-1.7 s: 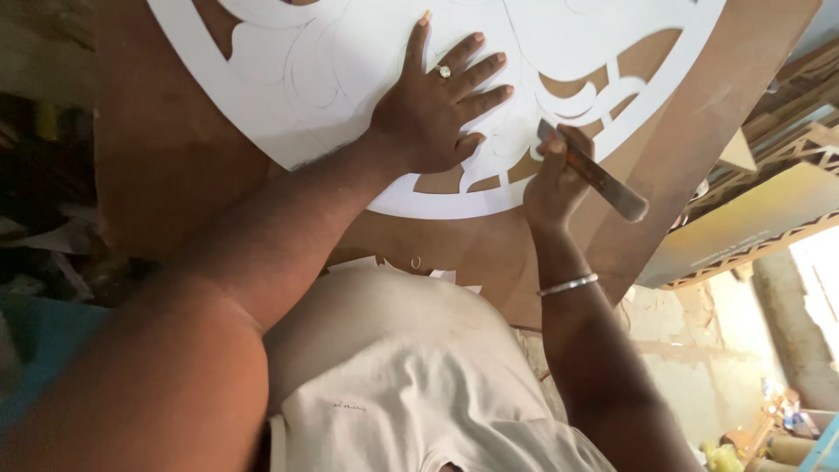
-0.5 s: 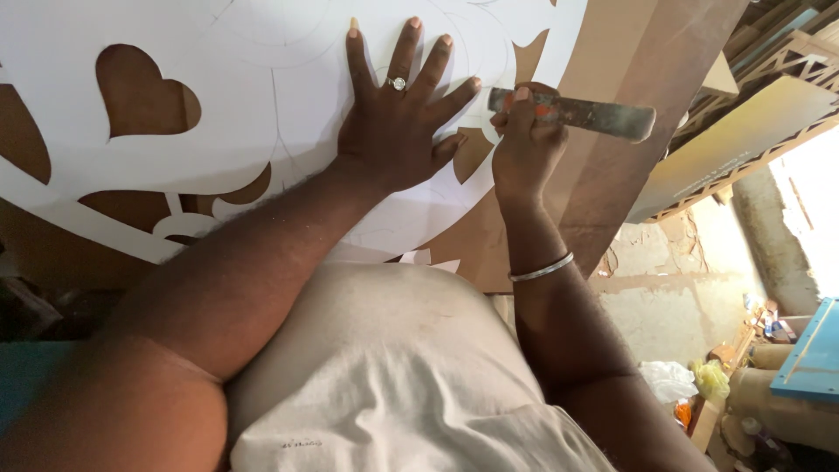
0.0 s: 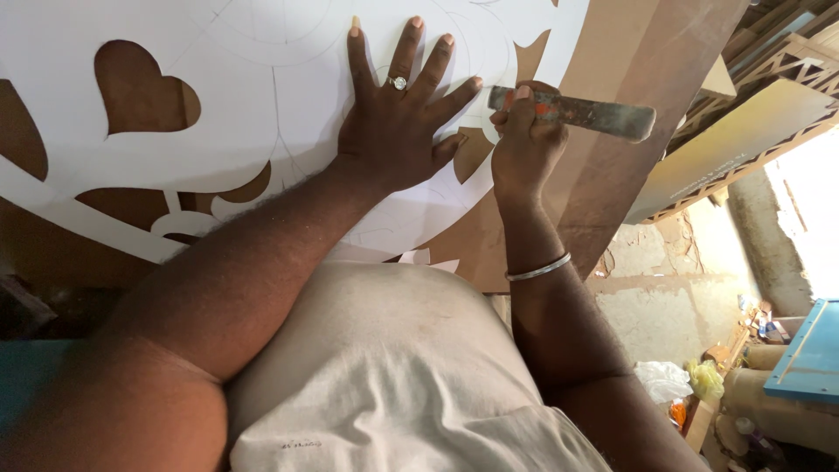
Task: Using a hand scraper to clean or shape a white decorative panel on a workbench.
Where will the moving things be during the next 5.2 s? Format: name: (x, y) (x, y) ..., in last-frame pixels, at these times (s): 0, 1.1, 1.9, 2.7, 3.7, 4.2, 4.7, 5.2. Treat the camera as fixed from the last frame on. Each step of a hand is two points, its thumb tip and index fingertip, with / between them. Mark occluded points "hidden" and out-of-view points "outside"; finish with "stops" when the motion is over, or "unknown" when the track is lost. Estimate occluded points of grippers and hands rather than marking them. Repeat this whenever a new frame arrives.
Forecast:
round white decorative cutout panel: (282, 79) (274, 89) (271, 91) (269, 92) (265, 62) (271, 28) outside outside
flat metal scraper knife: (572, 111) (569, 100) (564, 99) (556, 104) (562, 131) (510, 176) (477, 254) (560, 130)
light brown backing board: (596, 59) (596, 59) (596, 59) (596, 59) (596, 59) (596, 59) (418, 59) (447, 232)
left hand: (463, 141)/(472, 85) (457, 141)/(466, 85) (454, 140)/(463, 84) (451, 141)/(465, 81) (452, 144)/(460, 80) (440, 161)/(459, 100) (424, 160)/(451, 112) (426, 154)/(451, 98)
right hand: (526, 90)/(508, 97) (517, 85)/(501, 94) (508, 92)/(495, 97) (500, 99)/(493, 104) (512, 113)/(508, 107) (508, 149)/(506, 116) (471, 222)/(468, 195) (509, 116)/(509, 101)

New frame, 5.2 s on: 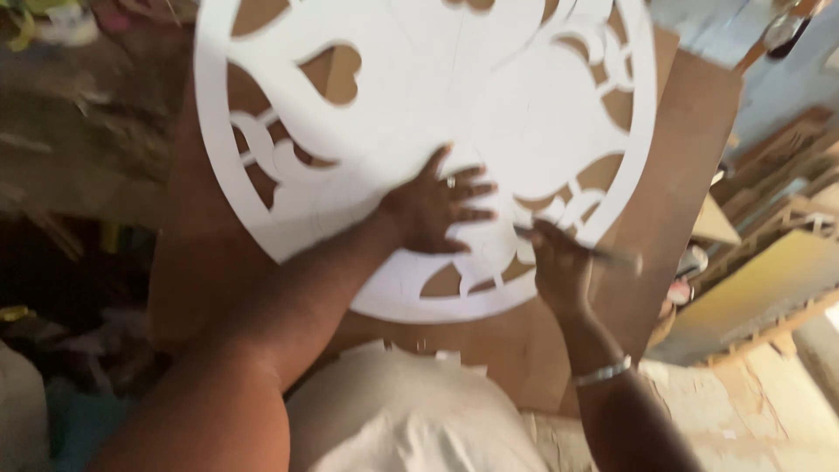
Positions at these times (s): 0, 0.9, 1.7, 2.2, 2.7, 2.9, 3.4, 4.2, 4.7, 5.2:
round white decorative cutout panel: (439, 111) (412, 173) (392, 182) (391, 183) (391, 183) (389, 184) (384, 187) (381, 190) (380, 192) (378, 197)
flat metal scraper knife: (579, 249) (571, 189) (556, 169) (559, 168) (565, 171) (565, 172) (565, 180) (567, 194) (569, 203) (567, 213)
left hand: (465, 256)/(489, 216) (474, 245)/(500, 203) (472, 245)/(500, 203) (470, 242)/(498, 200) (471, 242)/(496, 200) stops
right hand: (536, 234)/(536, 223) (525, 190)/(527, 189) (521, 185)/(521, 184) (519, 184)/(521, 184) (521, 186)/(526, 188) (520, 187)/(524, 190) (520, 193)/(523, 199) (525, 205)/(523, 214) (524, 209)/(520, 221) (523, 216)/(517, 229)

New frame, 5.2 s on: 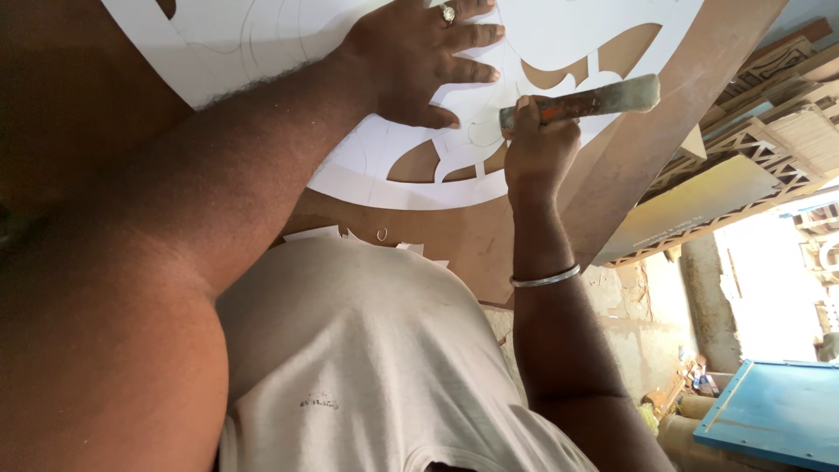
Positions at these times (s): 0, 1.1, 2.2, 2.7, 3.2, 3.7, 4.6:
round white decorative cutout panel: (341, 37) (344, 38) (337, 43) (341, 42) (349, 15) (353, 32) (352, 40)
flat metal scraper knife: (579, 104) (627, 87) (626, 66) (618, 84) (646, 88) (639, 63) (644, 45)
left hand: (449, 128)/(491, 74) (492, 116)/(513, 48) (493, 115)/(508, 46) (495, 116)/(508, 47) (504, 107)/(524, 28) stops
right hand: (525, 100)/(514, 115) (570, 73)/(554, 90) (561, 66)/(548, 84) (559, 76)/(545, 91) (614, 52)/(606, 45) (581, 50)/(564, 68) (577, 45)/(563, 68)

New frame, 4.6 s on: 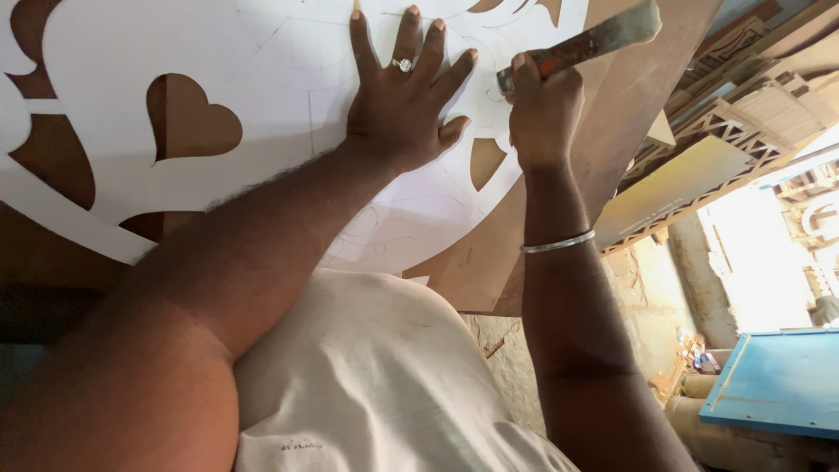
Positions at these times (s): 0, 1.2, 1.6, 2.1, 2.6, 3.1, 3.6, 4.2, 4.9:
round white decorative cutout panel: (308, 79) (298, 84) (299, 84) (304, 81) (303, 65) (302, 54) (303, 51) (307, 36) outside
flat metal scraper knife: (579, 49) (567, 85) (565, 90) (562, 92) (565, 105) (577, 76) (571, 92) (579, 85) (531, 140)
right hand: (518, 56)/(510, 78) (516, 75)/(499, 91) (515, 78)/(497, 97) (512, 81)/(495, 100) (516, 91)/(503, 96) (522, 67)/(510, 78) (520, 87)/(511, 86) (528, 80)/(511, 85) (493, 123)/(478, 114)

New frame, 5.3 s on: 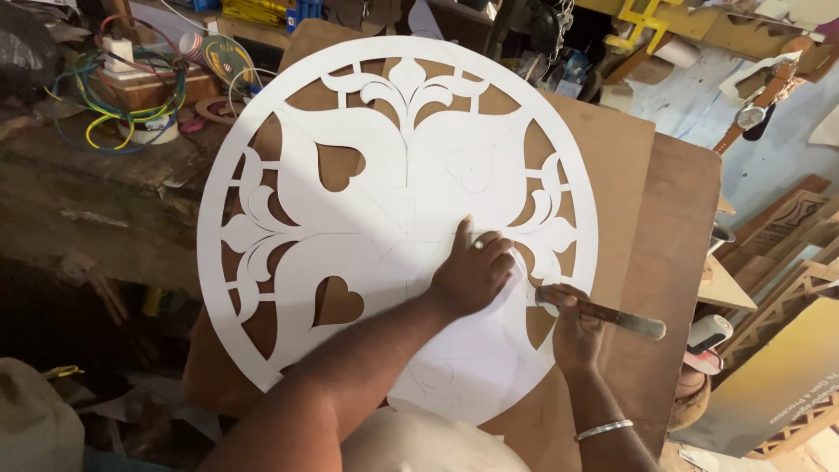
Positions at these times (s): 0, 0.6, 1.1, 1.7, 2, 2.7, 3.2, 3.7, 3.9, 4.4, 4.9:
round white decorative cutout panel: (404, 226) (405, 231) (405, 231) (405, 231) (405, 231) (405, 231) (405, 231) (407, 238) (404, 237) (415, 232) (454, 207)
flat metal scraper knife: (600, 312) (612, 315) (612, 318) (615, 320) (612, 317) (608, 315) (608, 313) (621, 305) (642, 296) (633, 295) (578, 378)
light brown backing board: (469, 243) (469, 243) (469, 243) (469, 243) (469, 243) (469, 243) (469, 243) (469, 243) (469, 243) (469, 243) (489, 258)
small white cutout scrap: (522, 264) (529, 262) (524, 250) (515, 267) (526, 414) hidden hidden hidden hidden hidden hidden
left hand: (507, 274)/(507, 257) (509, 248)/(521, 242) (507, 242)/(514, 237) (498, 277)/(502, 273) (481, 379)/(492, 377) (483, 416)/(488, 409) (482, 418)/(494, 414) (462, 356)/(462, 347) (459, 346)/(458, 311) (462, 340)/(465, 300) (463, 303)/(463, 255)
right hand: (569, 295)/(555, 288) (584, 299)/(566, 289) (586, 303)/(566, 291) (592, 307)/(573, 295) (590, 304)/(572, 293) (586, 301)/(567, 291) (584, 299)/(567, 289) (598, 285)/(584, 282) (608, 276)/(599, 277) (602, 280)/(590, 277) (549, 372)/(532, 372)

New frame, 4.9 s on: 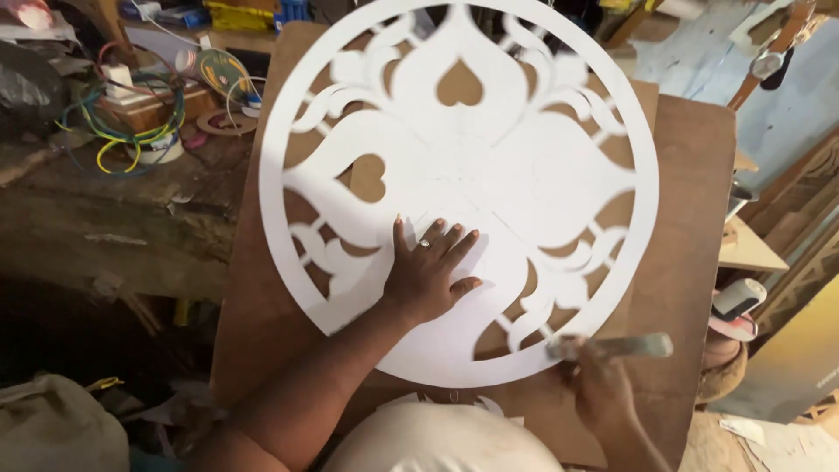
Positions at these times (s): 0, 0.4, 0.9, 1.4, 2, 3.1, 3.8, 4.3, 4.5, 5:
round white decorative cutout panel: (459, 184) (480, 164) (506, 178) (529, 169) (580, 189) (560, 223) (587, 229) (592, 222) (598, 225) (613, 245)
flat metal scraper knife: (610, 347) (646, 329) (644, 351) (643, 347) (636, 395) (665, 427) (686, 435) (695, 425) (705, 424) (715, 436)
light brown backing board: (485, 236) (481, 243) (478, 265) (490, 253) (478, 250) stops
left hand: (477, 281)/(473, 232) (471, 292)/(478, 219) (453, 289)/(500, 225) (449, 270)/(519, 212) (466, 224)/(493, 165) (398, 246)/(406, 246) (413, 231)/(404, 208) (448, 299)/(439, 238) (460, 289)/(456, 237) (484, 281)/(479, 220)
right hand: (578, 343)/(561, 344) (614, 323)/(598, 323) (616, 352)/(600, 351) (619, 354)/(603, 352) (614, 397)/(597, 393) (650, 427)/(621, 421) (657, 421)/(637, 414) (674, 409)/(650, 402) (686, 408)/(656, 396) (696, 417)/(671, 410)

